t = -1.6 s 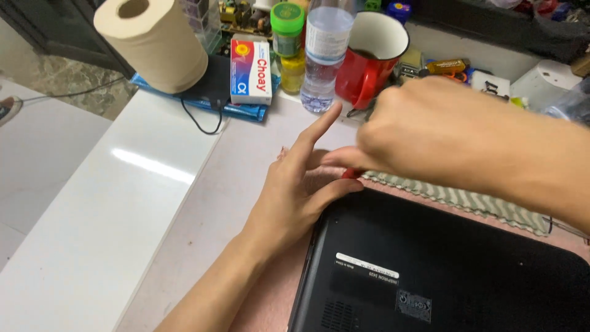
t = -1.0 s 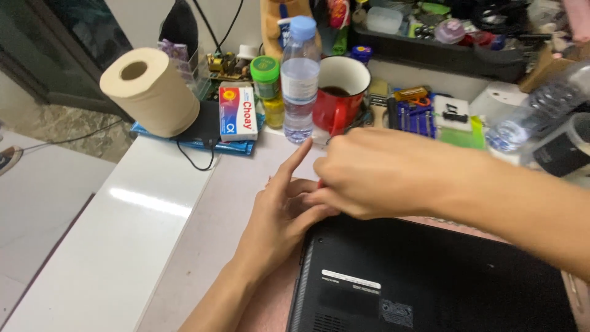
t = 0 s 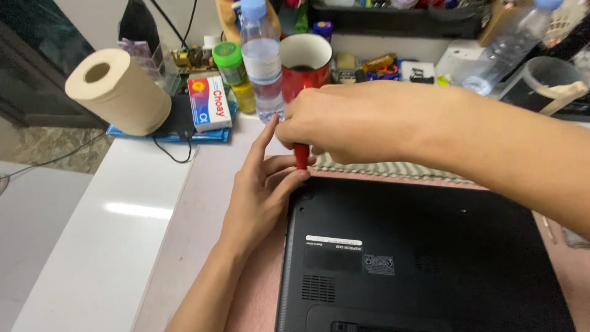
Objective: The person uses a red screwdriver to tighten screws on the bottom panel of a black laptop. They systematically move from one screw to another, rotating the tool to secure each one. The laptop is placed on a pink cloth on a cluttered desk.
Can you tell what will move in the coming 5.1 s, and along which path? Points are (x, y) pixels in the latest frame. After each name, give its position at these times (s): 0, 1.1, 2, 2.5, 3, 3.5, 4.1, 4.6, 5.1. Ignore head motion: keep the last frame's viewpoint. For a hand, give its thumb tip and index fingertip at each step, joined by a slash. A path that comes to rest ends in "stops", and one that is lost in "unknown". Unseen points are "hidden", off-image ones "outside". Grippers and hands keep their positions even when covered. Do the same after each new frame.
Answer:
red screwdriver: (301, 155) (303, 172) (297, 183) (308, 195) (302, 195) (296, 181) (298, 190) (300, 197) (301, 194)
left hand: (305, 173)/(276, 117) (303, 200)/(278, 118) (303, 201)/(281, 120) (314, 210)/(289, 124) (312, 208)/(286, 121) stops
right hand: (322, 153)/(312, 151) (292, 187)/(314, 182) (301, 192)/(296, 185) (286, 195)/(345, 170) (282, 194)/(346, 172) (300, 184)/(345, 179) (270, 202)/(328, 173) (281, 189)/(341, 173) (284, 207)/(334, 179)

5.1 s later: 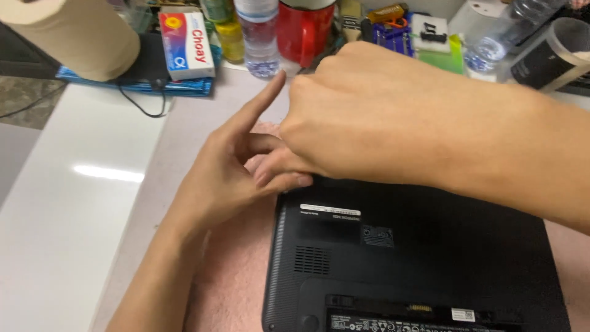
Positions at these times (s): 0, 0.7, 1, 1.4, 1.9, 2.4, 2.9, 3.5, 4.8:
red screwdriver: (299, 162) (301, 158) (306, 146) (303, 167) (304, 164) (304, 163) (275, 249) outside outside
left hand: (309, 180)/(281, 72) (310, 181)/(284, 72) (312, 179)/(287, 74) (311, 176)/(285, 74) (315, 179)/(289, 75) (313, 181)/(287, 77) (284, 315)/(258, 134) outside/(240, 263) outside/(238, 265)
right hand: (278, 176)/(339, 146) (341, 131)/(334, 155) (298, 172)/(346, 133) (283, 167)/(369, 134) (274, 157)/(359, 127) (263, 158)/(338, 125) (291, 283)/(270, 260) outside outside/(348, 303)

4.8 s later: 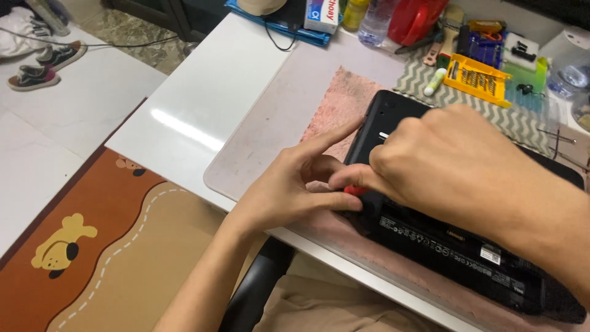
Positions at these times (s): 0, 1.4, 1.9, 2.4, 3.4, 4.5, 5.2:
red screwdriver: (355, 189) hidden hidden (355, 184) (361, 181) hidden outside
left hand: (358, 206)/(364, 118) (356, 211)/(358, 121) (360, 209)/(361, 121) (357, 203)/(355, 119) (359, 209)/(362, 122) (361, 203)/(359, 118) (361, 175)/(359, 133)
right hand: (344, 186)/(421, 181) (374, 198)/(403, 196) (347, 204)/(406, 202) (358, 213)/(386, 187) (343, 213)/(393, 186) (358, 191)/(360, 188) (584, 207)/outside

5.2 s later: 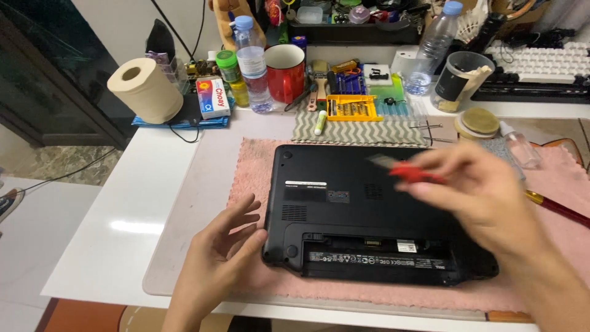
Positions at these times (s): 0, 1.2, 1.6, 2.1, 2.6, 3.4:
red screwdriver: (412, 172) (489, 208) (493, 210) (509, 221) outside (509, 240)
black Dell laptop: (373, 210) (368, 212) (365, 211) (368, 217) (385, 174) (378, 208)
left hand: (263, 234)/(257, 197) (292, 180)/(266, 175) (295, 184)/(269, 171) (290, 194)/(241, 169) (273, 199)/(247, 156) (289, 226)/(320, 203)
right hand: (416, 195)/(434, 177) (458, 208)/(460, 202) (463, 213)/(466, 192) (479, 221)/(479, 194) (575, 210)/(579, 195) (497, 221)/(492, 217)

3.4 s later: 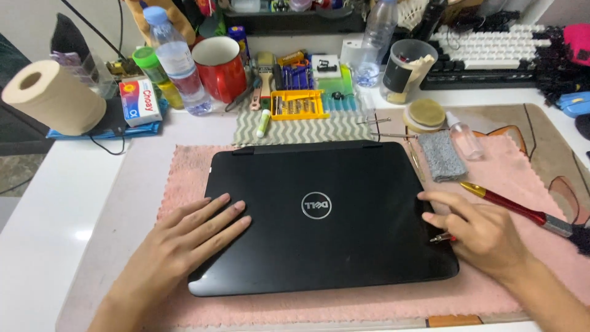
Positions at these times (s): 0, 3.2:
red screwdriver: (448, 237) outside
black Dell laptop: (318, 214) (315, 156)
left hand: (215, 245)/(247, 219) (229, 143)/(258, 146)
right hand: (437, 218)/(431, 215) outside

